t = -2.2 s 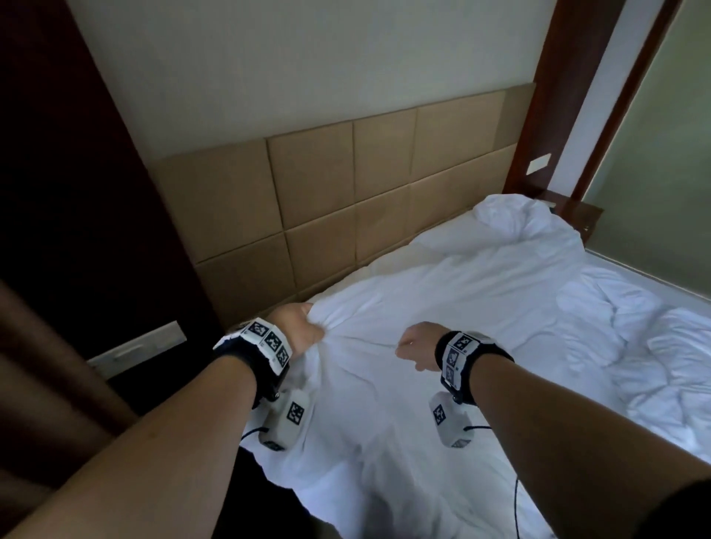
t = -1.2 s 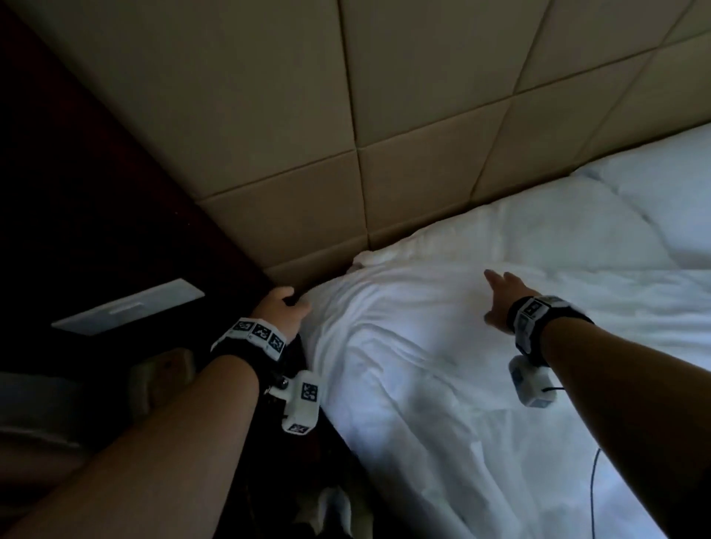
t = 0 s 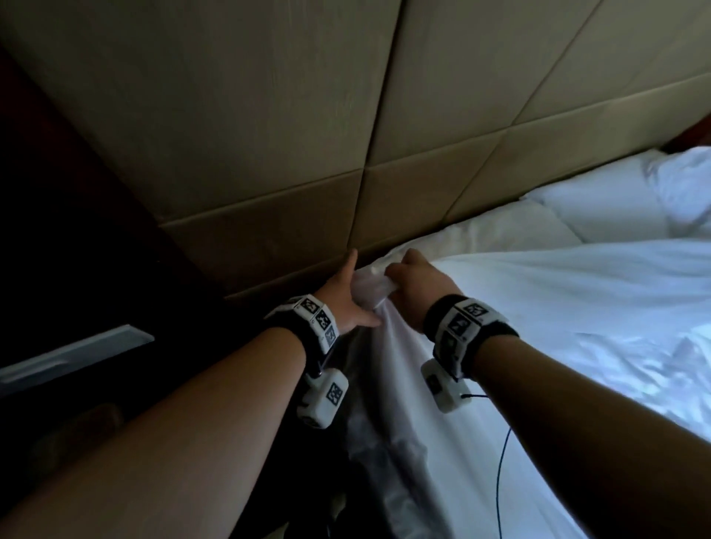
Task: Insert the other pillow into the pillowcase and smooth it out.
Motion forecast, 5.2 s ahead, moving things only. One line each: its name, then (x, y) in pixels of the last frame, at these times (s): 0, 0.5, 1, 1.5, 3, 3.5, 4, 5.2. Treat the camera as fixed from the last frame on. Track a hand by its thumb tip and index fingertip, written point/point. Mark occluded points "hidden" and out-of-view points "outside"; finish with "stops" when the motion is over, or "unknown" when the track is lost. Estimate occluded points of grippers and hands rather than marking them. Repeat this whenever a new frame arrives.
white duvet: (544, 333) (488, 380) (479, 330) (469, 286) (648, 533) outside outside (657, 409)
left hand: (386, 321)/(353, 252) (362, 303)/(360, 293) (321, 274)/(302, 266) (365, 342)/(339, 354) outside unknown
right hand: (390, 286)/(386, 283) (466, 293)/(469, 277) (422, 225)/(412, 197) (408, 298)/(404, 273) outside outside outside unknown

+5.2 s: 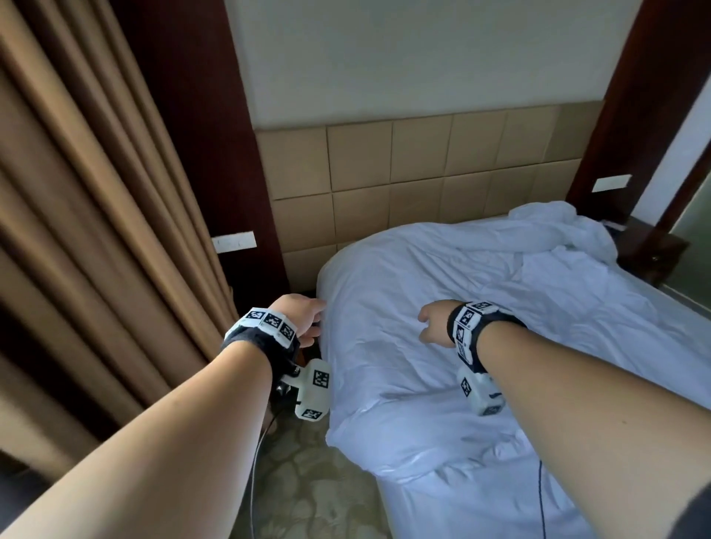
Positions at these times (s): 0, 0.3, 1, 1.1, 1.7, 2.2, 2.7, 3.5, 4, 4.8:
left hand: (327, 305)/(323, 313) (341, 340)/(337, 345) outside outside outside outside outside outside outside outside
right hand: (424, 332)/(427, 320) (460, 393)/(461, 372) outside outside outside outside outside outside outside outside

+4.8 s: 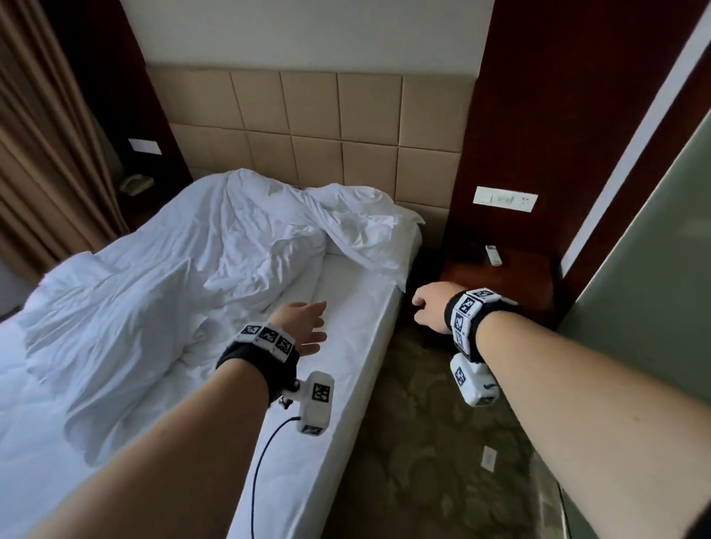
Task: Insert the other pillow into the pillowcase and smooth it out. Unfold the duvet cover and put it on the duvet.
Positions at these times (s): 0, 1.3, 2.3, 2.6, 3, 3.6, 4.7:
white duvet: (211, 261) (276, 226) (327, 157) (336, 169) (347, 186) (348, 200) (246, 301)
left hand: (327, 304)/(326, 314) (359, 214)/(357, 224) (395, 123)/(389, 137) (390, 172)/(389, 180) (382, 199)/(379, 205) (384, 205)/(389, 207) (306, 218)/(311, 220)
right hand: (417, 312)/(417, 303) (392, 222)/(376, 211) (448, 172)/(449, 179) (440, 200)/(445, 204) (416, 207)/(423, 219) (415, 203)/(418, 209) (342, 202)/(341, 198)

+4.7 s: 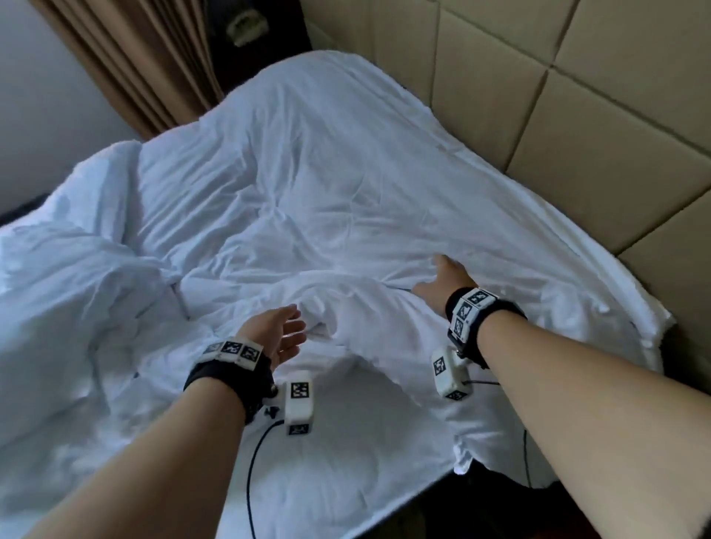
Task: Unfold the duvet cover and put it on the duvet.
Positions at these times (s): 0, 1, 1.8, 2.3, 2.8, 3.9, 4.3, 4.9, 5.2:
white duvet: (300, 244) (300, 244) (179, 328) (178, 348) (253, 395) (268, 441) (296, 507) (303, 272) (303, 272)
left hand: (297, 308)/(305, 317) (178, 429)/(184, 453) (92, 477)/(75, 486) outside outside outside outside outside outside
right hand: (416, 285)/(434, 257) (312, 386)/(324, 399) (272, 372)/(271, 401) (299, 394)/(293, 415) outside outside unknown

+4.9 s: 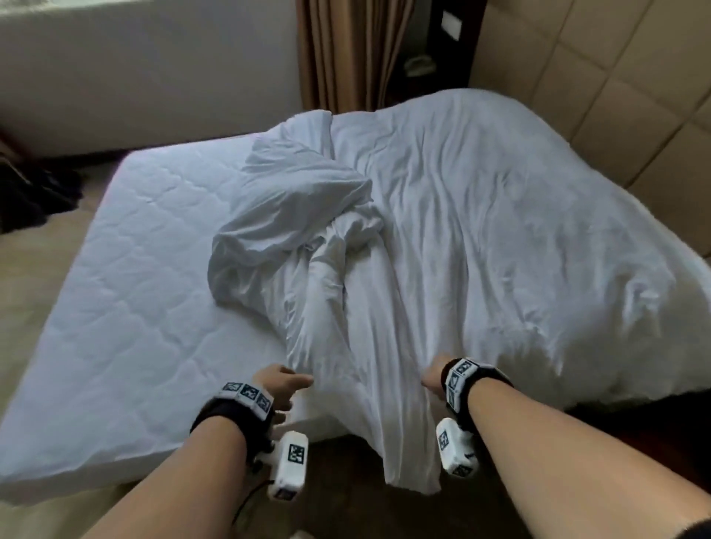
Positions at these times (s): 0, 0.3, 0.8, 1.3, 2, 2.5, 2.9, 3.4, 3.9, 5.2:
white duvet: (428, 244) (428, 244) (428, 244) (428, 244) (395, 225) (411, 218) (410, 218) (381, 214) (380, 225) (375, 267)
left hand: (314, 384)/(303, 390) (252, 300)/(251, 306) (272, 248)/(272, 255) (294, 249)/(291, 252) (325, 201)/(315, 220) (317, 212)/(314, 235) (255, 238)/(272, 232) (210, 232)/(229, 222) (127, 272)/(165, 269) (44, 409)/(77, 402)
right hand: (429, 374)/(435, 377) (357, 305)/(368, 311) (347, 246)/(356, 256) (353, 202)/(360, 225) (343, 226)/(340, 223) (323, 239)/(321, 243) (315, 210)/(335, 221) (255, 252)/(268, 257) (199, 274)/(249, 288) (193, 430)/(207, 431)

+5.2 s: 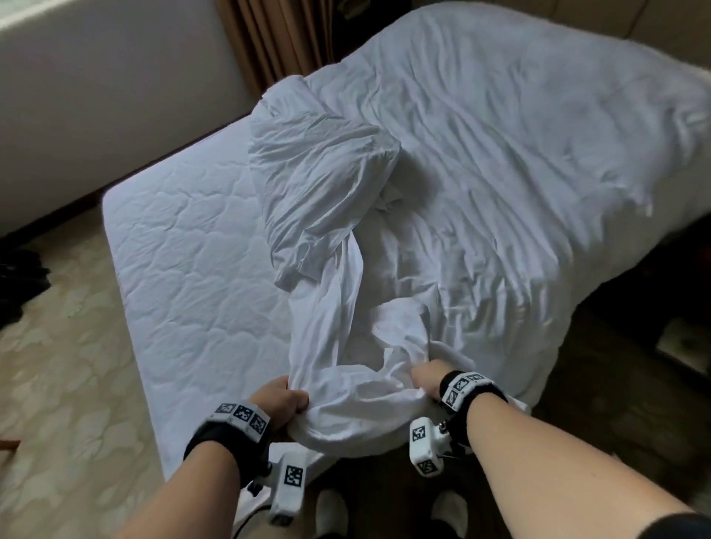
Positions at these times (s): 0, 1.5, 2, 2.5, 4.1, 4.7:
white duvet: (433, 200) (270, 357) (233, 330) (200, 332) (222, 367) (260, 351)
left hand: (304, 410)/(318, 396) (112, 518)/(132, 513) outside outside outside (185, 529)/(196, 512)
right hand: (421, 377)/(423, 378) outside unknown

